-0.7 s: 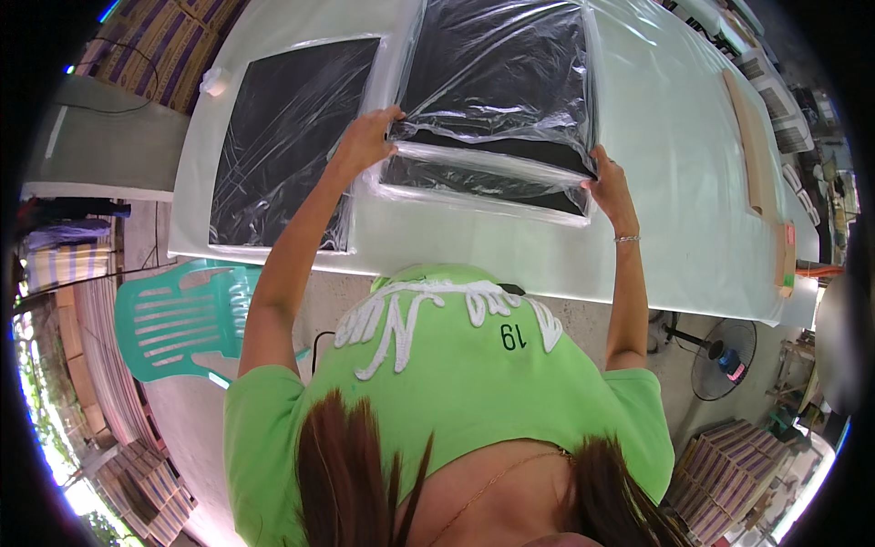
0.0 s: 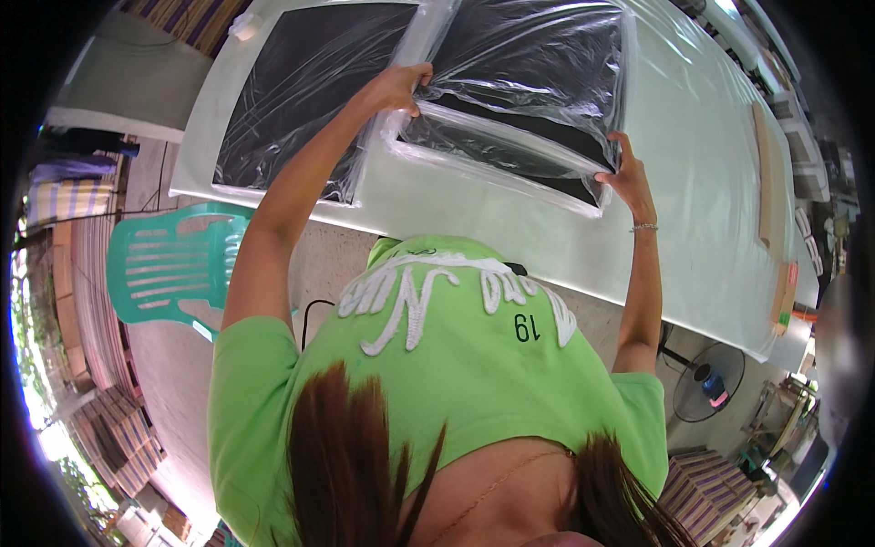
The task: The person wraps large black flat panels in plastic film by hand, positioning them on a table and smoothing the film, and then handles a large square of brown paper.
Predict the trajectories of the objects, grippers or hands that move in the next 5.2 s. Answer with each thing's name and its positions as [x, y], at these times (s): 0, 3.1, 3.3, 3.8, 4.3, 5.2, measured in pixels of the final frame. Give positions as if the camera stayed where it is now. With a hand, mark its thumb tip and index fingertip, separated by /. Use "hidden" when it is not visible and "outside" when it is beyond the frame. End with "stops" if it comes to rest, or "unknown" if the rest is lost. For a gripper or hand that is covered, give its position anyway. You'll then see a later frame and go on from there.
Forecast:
black panel in plastic film: [526, 71] [493, 38] stops
right hand: [602, 175]/[613, 140] [393, 169]/[376, 157] [355, 172]/[343, 164] [370, 149]/[380, 133] [377, 164]/[386, 161] [378, 134]/[369, 132]

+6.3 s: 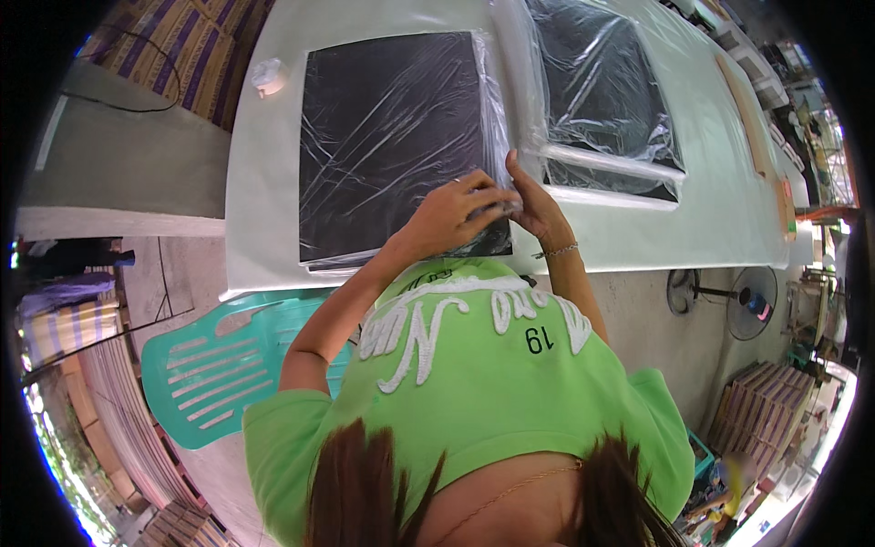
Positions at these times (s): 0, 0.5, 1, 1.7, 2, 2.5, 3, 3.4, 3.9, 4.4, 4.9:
black panel in plastic film: [396, 139] [394, 140] [380, 136] [396, 94] [437, 25] [406, 12] [391, 29] [404, 34] [400, 43] [591, 50] [601, 82]
right hand: [509, 160]/[488, 166] [483, 174]/[473, 175] [472, 146]/[458, 161] [467, 97]/[468, 93] [517, 93]/[508, 77] [525, 100]/[529, 90] [612, 13]/outside [531, 144]/[529, 135] [514, 170]/[520, 159] [665, 159]/[669, 152] [673, 150]/[674, 146]

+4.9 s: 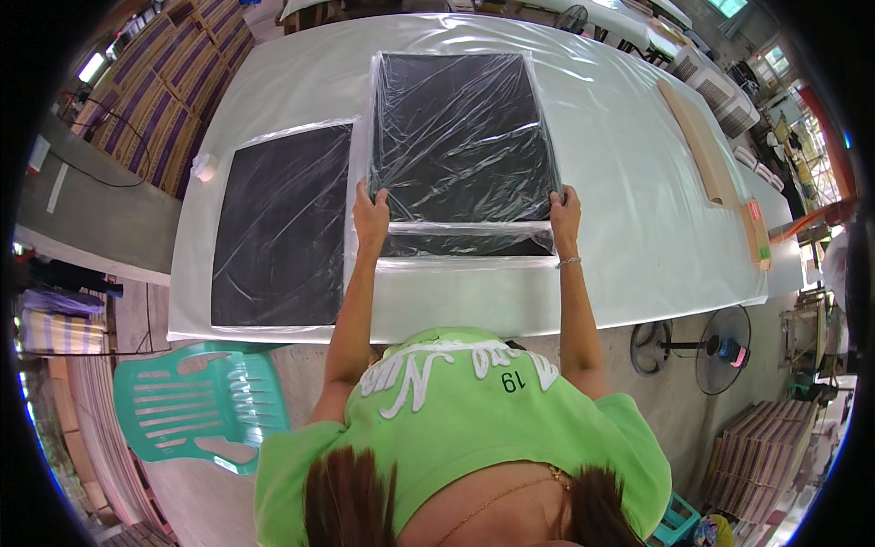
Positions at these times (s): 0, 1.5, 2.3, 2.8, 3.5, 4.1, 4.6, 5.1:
left hand: [385, 189]/[363, 177] [374, 229]/[376, 190] [340, 314]/[349, 274] [336, 326]/[349, 298] [345, 326]/[364, 307] [350, 330]/[370, 309] [336, 322]/[351, 306] [291, 316]/[303, 301]
right hand: [554, 192]/[559, 187] [549, 225]/[544, 197] [454, 295]/[446, 284] [364, 302]/[356, 296] [371, 297]/[369, 287] [375, 300]/[372, 288] [367, 289]/[368, 287] [315, 198]/[320, 201]

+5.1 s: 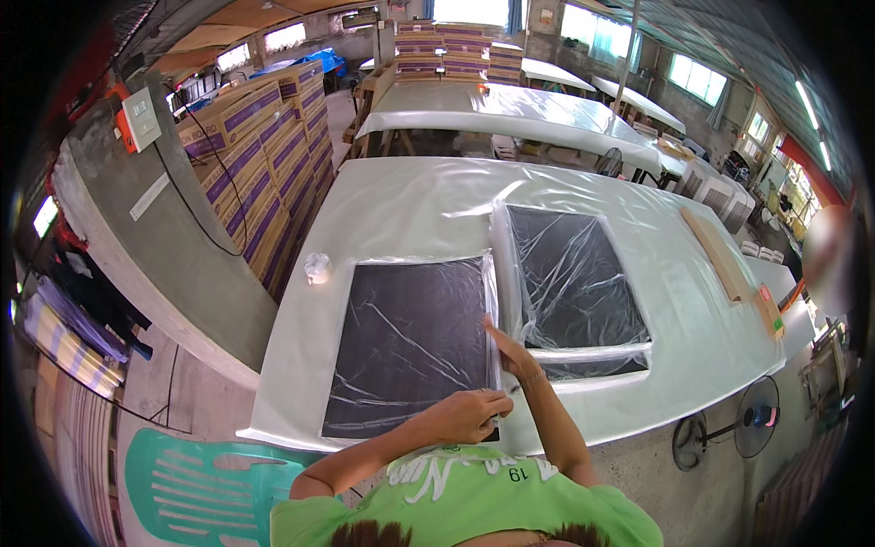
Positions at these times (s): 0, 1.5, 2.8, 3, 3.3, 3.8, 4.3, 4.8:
black panel in plastic film: [413, 342] [612, 331] [601, 258] [605, 253] [589, 269] [585, 280] [597, 281] [594, 282]
left hand: [489, 426]/[504, 413] [548, 370]/[542, 364] [535, 341]/[517, 335] [543, 302]/[526, 295] [529, 293]/[513, 289] [523, 314]/[502, 296] [522, 356]/[525, 321] [520, 354]/[525, 323]
right hand: [481, 327]/[474, 330] [675, 374]/[679, 356] [656, 338]/[654, 328] [656, 308]/[655, 302] [641, 300]/[639, 293] [626, 315]/[634, 302] [632, 348]/[634, 320] [633, 346]/[632, 322]

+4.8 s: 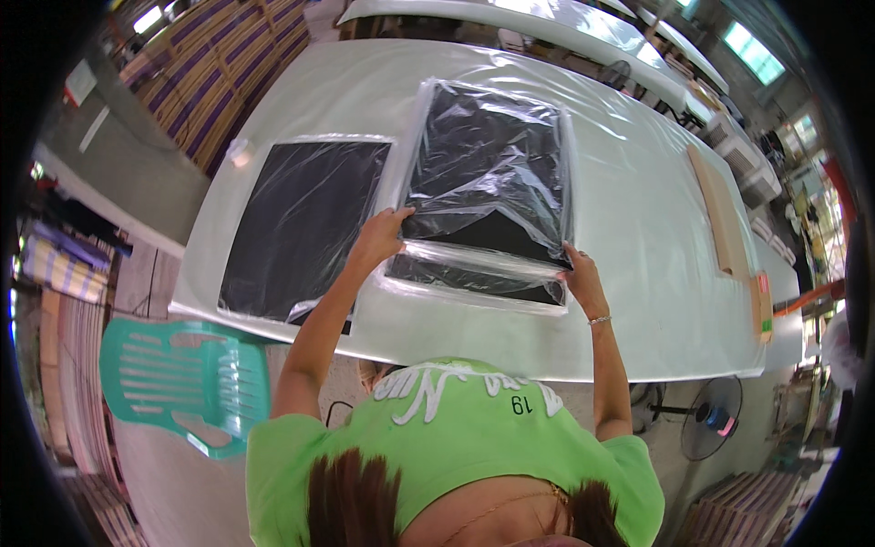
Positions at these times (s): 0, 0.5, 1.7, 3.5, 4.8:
black panel in plastic film: [489, 172] [437, 189] stops
black panel in plastic film: [301, 227] [301, 227] [301, 227] [225, 166] [291, 167]
left hand: [401, 245]/[412, 210] [363, 286]/[353, 258] [389, 302]/[371, 276] [159, 263]/[140, 270] [212, 243]/[208, 237]
right hand: [561, 273]/[566, 242] [487, 265]/[487, 231] [393, 312]/[382, 299] [315, 157]/[320, 144] [346, 256]/[356, 236]

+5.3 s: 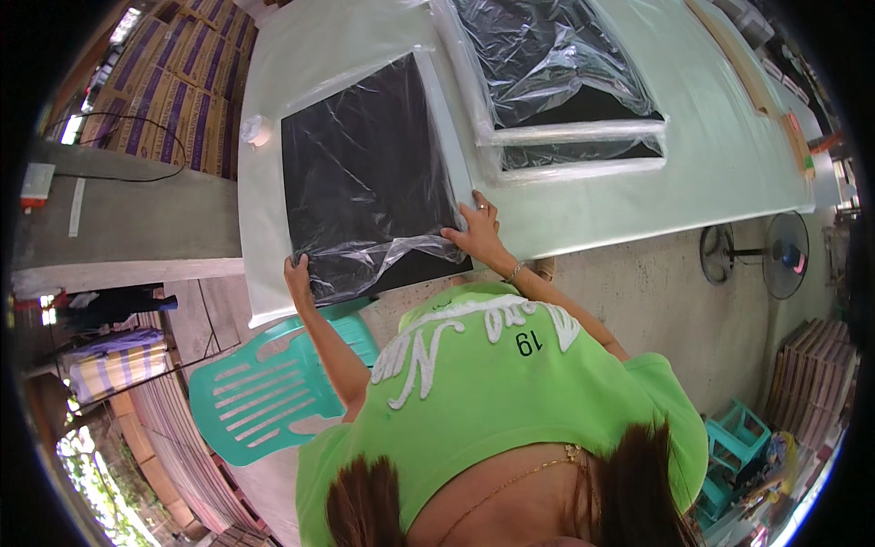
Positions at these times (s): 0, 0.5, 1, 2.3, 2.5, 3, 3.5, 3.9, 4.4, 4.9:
black panel in plastic film: [366, 178] [369, 177] [367, 176] [369, 177] [368, 177] [368, 172] [366, 170] [372, 155] [493, 103] [626, 91]
left hand: [304, 252]/[301, 252] [305, 251]/[303, 252] [305, 249]/[305, 252] [308, 249]/[304, 252] [309, 249]/[304, 252] [311, 248]/[304, 256] [310, 249]/[301, 251] [305, 237]/[293, 240] [358, 152]/[351, 130] [534, 142]/[512, 115]
right hand: [444, 235]/[456, 207] [442, 224]/[459, 197] [443, 220]/[461, 192] [441, 216]/[462, 189] [443, 210]/[464, 186] [439, 198]/[450, 182] [421, 186]/[444, 151] [434, 155]/[439, 118] [659, 166]/[667, 141] [692, 175]/[697, 157]

